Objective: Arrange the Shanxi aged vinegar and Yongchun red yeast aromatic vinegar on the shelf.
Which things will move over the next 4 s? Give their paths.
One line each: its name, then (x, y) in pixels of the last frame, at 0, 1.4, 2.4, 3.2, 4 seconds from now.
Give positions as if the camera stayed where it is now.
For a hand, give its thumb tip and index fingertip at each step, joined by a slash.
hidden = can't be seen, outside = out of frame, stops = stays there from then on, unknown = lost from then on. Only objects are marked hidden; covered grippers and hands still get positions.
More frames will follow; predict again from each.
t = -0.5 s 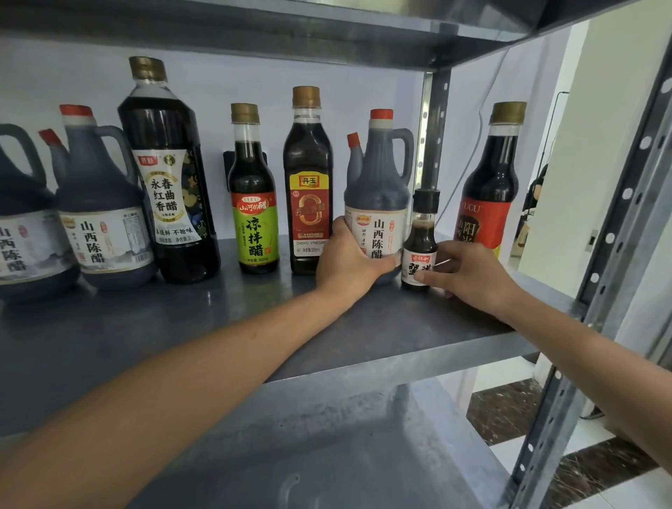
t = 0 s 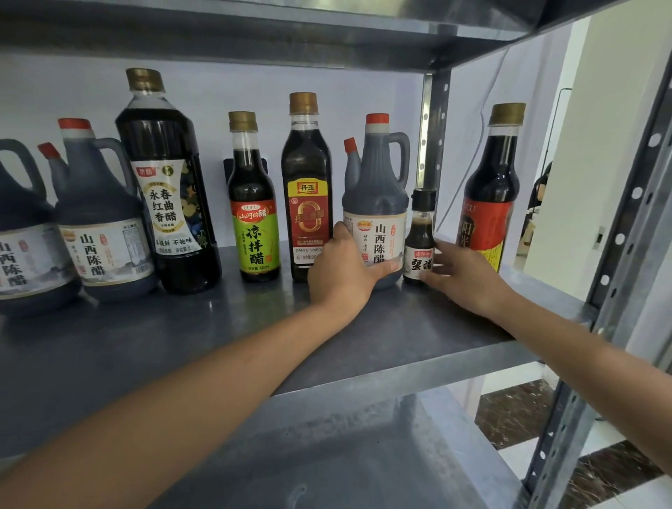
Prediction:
small black-capped vinegar bottle: (420, 239) (422, 241) (415, 229) (412, 221) (398, 248)
CUCU vinegar bottle with red and yellow label: (489, 197) (452, 196) (442, 209) stops
red-capped Shanxi vinegar jug: (375, 207) (376, 207) (375, 205) (361, 216) (361, 216)
left hand: (402, 259)/(350, 233) (394, 258)/(345, 221) (387, 261)/(338, 202) (316, 253)/(289, 243) (182, 215)/(157, 201)
right hand: (418, 275)/(417, 249) (440, 259)/(441, 230) (409, 264)/(411, 250) (361, 258)/(389, 246) (276, 279)/(275, 254)

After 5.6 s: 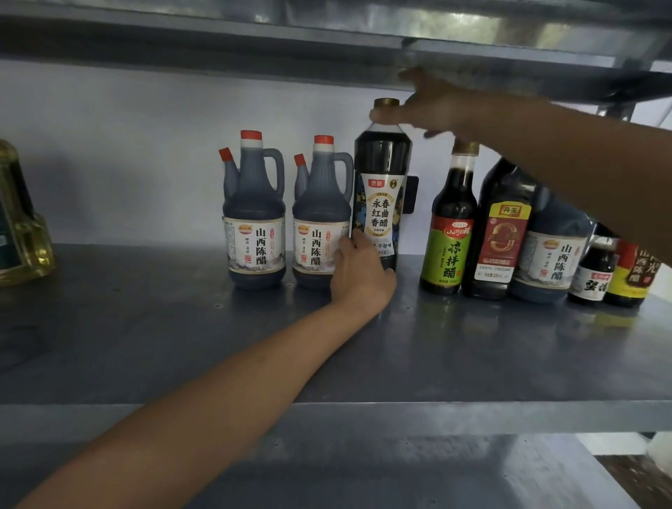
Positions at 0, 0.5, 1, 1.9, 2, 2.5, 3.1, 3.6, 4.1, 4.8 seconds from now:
small black-capped vinegar bottle: (595, 269) (595, 269) (595, 269) (595, 269) (595, 269) (595, 269) (595, 269) (609, 265) (576, 259) (576, 259)
CUCU vinegar bottle with red and yellow label: (635, 264) (635, 264) (635, 264) (635, 264) (635, 264) (635, 264) (635, 264) (635, 264) (657, 229) (637, 231)
tall Yongchun red yeast vinegar bottle: (380, 194) (406, 196) stops
red-capped Shanxi vinegar jug: (254, 216) (254, 216) (254, 216) (284, 219) stops
red-capped Shanxi vinegar jug: (321, 218) (321, 218) (321, 218) (345, 219) stops
left hand: (386, 267)/(360, 229) (415, 288)/(391, 235) (255, 185)/(198, 158) (307, 263)/(289, 229) (306, 262)/(287, 229) (309, 259)/(284, 241) (441, 340)/(429, 301) (590, 317)/(581, 281) (581, 314)/(578, 279) (575, 313)/(578, 280)
right hand: (370, 118)/(401, 76) (388, 153)/(401, 114) (319, 157)/(322, 87) (326, 172)/(325, 162) (327, 172)/(324, 162) (341, 218)/(331, 188) (579, 333)/(569, 328) (582, 298)/(604, 296) (600, 287)/(628, 275) (604, 293)/(609, 260)

